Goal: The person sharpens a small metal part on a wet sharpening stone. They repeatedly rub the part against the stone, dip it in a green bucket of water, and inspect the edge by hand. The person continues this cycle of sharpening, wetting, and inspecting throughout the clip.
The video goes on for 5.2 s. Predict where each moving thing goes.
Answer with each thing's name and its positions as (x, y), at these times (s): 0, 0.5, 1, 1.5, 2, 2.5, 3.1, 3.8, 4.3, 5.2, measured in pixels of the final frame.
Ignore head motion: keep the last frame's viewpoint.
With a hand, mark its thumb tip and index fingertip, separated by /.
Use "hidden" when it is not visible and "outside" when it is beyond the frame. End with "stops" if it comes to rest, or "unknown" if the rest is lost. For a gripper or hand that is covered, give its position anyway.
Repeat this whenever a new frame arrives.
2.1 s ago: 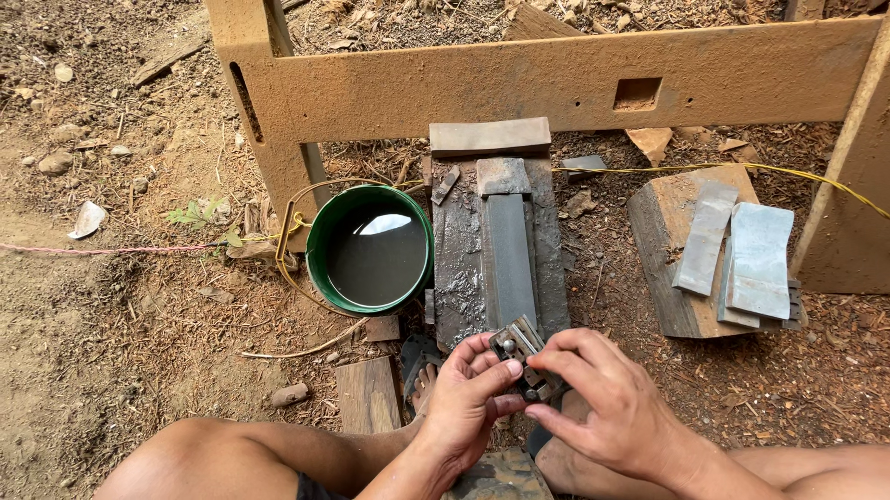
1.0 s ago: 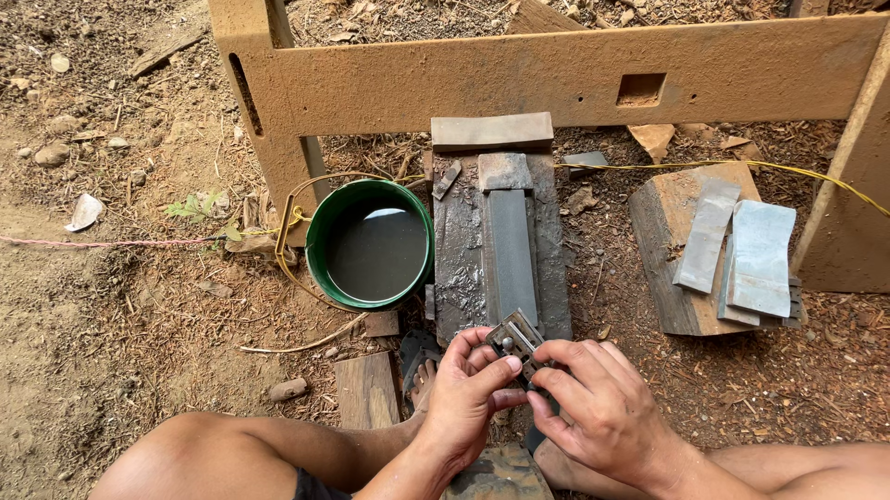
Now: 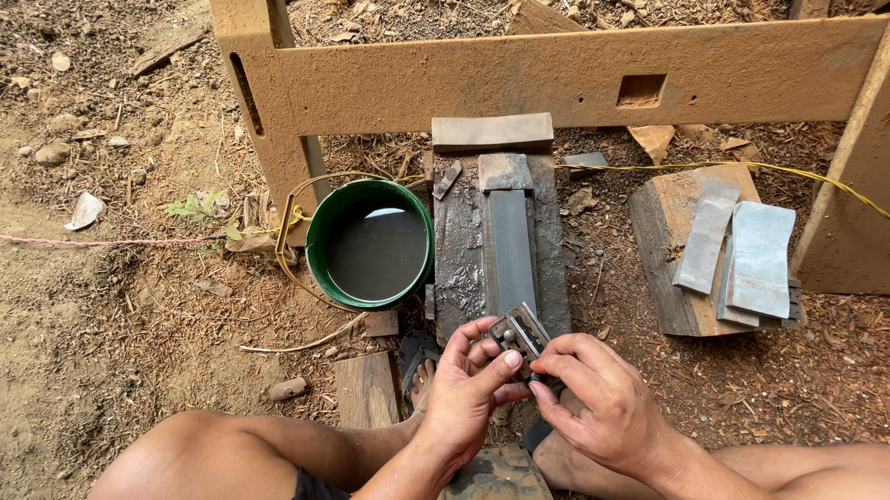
small metal blade clamp with bolts: (520, 343) (521, 350) (529, 369) (543, 384) (546, 386) (537, 374) (538, 379) (540, 383) (531, 364) (501, 381)
left hand: (512, 355)/(496, 320) (512, 358)/(499, 320) (527, 374)/(520, 334) (540, 389)/(537, 347) (542, 392)/(541, 348) (526, 375)/(525, 336) (522, 372)/(527, 336) (525, 374)/(530, 339) (518, 368)/(512, 328) (532, 379)/(505, 337)
right hand: (538, 390)/(542, 364) (538, 398)/(537, 377) (544, 381)/(544, 358) (546, 387)/(545, 365) (548, 380)/(552, 355) (555, 374)/(555, 309) (558, 423)/(535, 336) (556, 424)/(528, 347) (529, 405)/(553, 303) (527, 427)/(519, 343)

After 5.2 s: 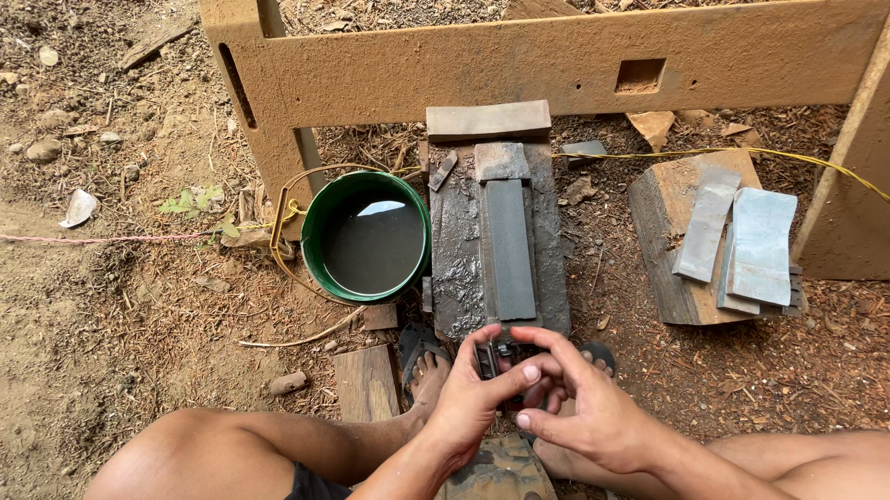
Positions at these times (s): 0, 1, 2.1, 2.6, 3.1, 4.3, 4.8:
small metal blade clamp with bolts: (498, 372) (508, 373) (508, 369) (505, 366) (512, 375) (483, 360) (487, 361)
left hand: (530, 370)/(503, 328) (522, 400)/(525, 341) (522, 398)/(525, 341) (520, 393)/(524, 337) (530, 403)/(535, 348) (498, 348)/(493, 316) (499, 348)/(494, 316)
right hand: (525, 417)/(516, 334) (547, 388)/(529, 381) (550, 385)/(531, 367) (544, 383)/(530, 363) (532, 375)/(540, 367) (529, 410)/(512, 383) (529, 404)/(518, 376)

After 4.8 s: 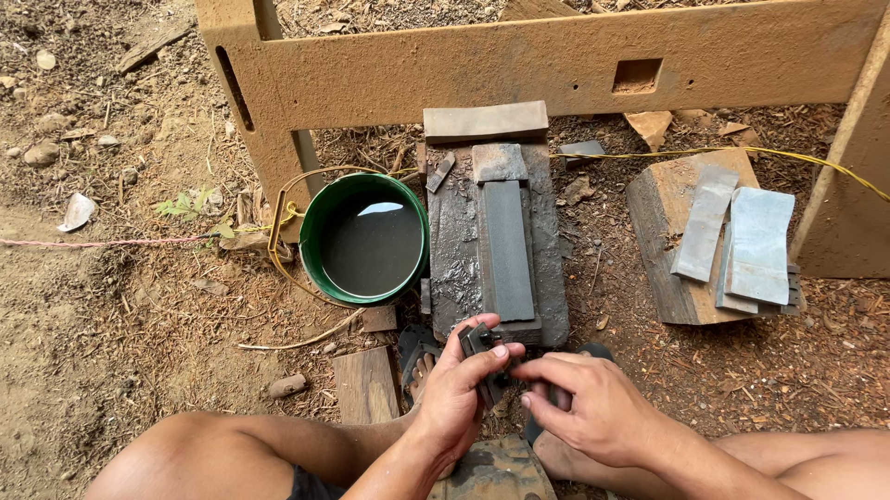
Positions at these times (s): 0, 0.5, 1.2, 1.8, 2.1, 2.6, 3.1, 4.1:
small metal blade clamp with bolts: (485, 362) (484, 361) (492, 366) (518, 396) (514, 395) (516, 397) (509, 398) (496, 400)
left hand: (498, 349)/(492, 317) (503, 356)/(494, 318) (503, 354)/(507, 323) (469, 326)/(522, 336) (477, 336)/(533, 346) (485, 339)/(533, 345) (478, 336)/(511, 344) (546, 431)/(501, 378)
right hand: (528, 405)/(516, 377) (519, 401)/(526, 386) (511, 413)/(523, 342) (524, 426)/(500, 358) (517, 428)/(493, 373) (519, 416)/(497, 378) (526, 393)/(509, 361) (515, 407)/(522, 394)

